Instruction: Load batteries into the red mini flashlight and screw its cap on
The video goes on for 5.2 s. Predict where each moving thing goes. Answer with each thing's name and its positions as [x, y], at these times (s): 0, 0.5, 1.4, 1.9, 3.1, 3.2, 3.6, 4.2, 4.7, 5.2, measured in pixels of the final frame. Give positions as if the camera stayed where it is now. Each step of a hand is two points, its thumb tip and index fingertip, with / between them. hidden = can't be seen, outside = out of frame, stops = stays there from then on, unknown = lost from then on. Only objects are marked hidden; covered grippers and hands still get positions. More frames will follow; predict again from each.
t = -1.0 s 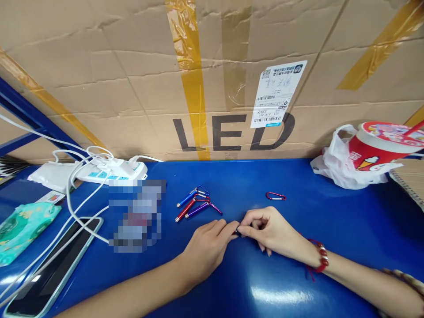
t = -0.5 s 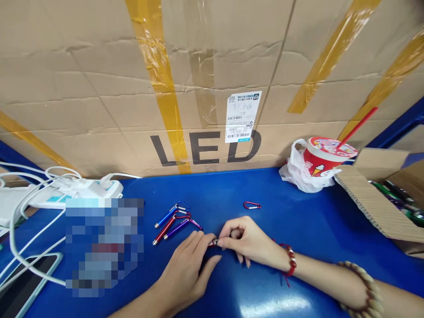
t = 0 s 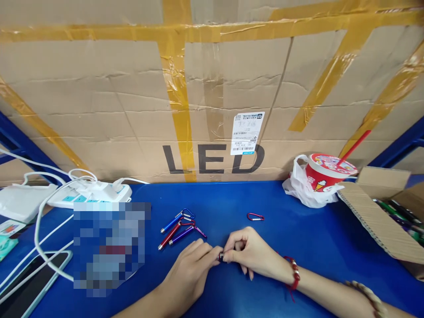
dark mini flashlight with end cap: [220, 257] [219, 256] [219, 259] [221, 263] [218, 255] [218, 256] [219, 258] [218, 272] [214, 279] [212, 273]
left hand: [215, 257]/[225, 256] [213, 255]/[227, 250] [217, 261]/[223, 258] [216, 263]/[233, 257] [216, 256]/[223, 260] [217, 256]/[223, 260] [217, 260]/[224, 262] [220, 271]/[228, 266] [215, 278]/[219, 282] [213, 271]/[213, 279]
right hand: [217, 257]/[224, 260] [216, 255]/[225, 261] [215, 262]/[228, 267] [219, 263]/[227, 270] [214, 256]/[225, 270] [214, 257]/[225, 271] [221, 254]/[230, 264] [234, 228]/[250, 240] [242, 222]/[247, 228] [247, 225]/[248, 229]

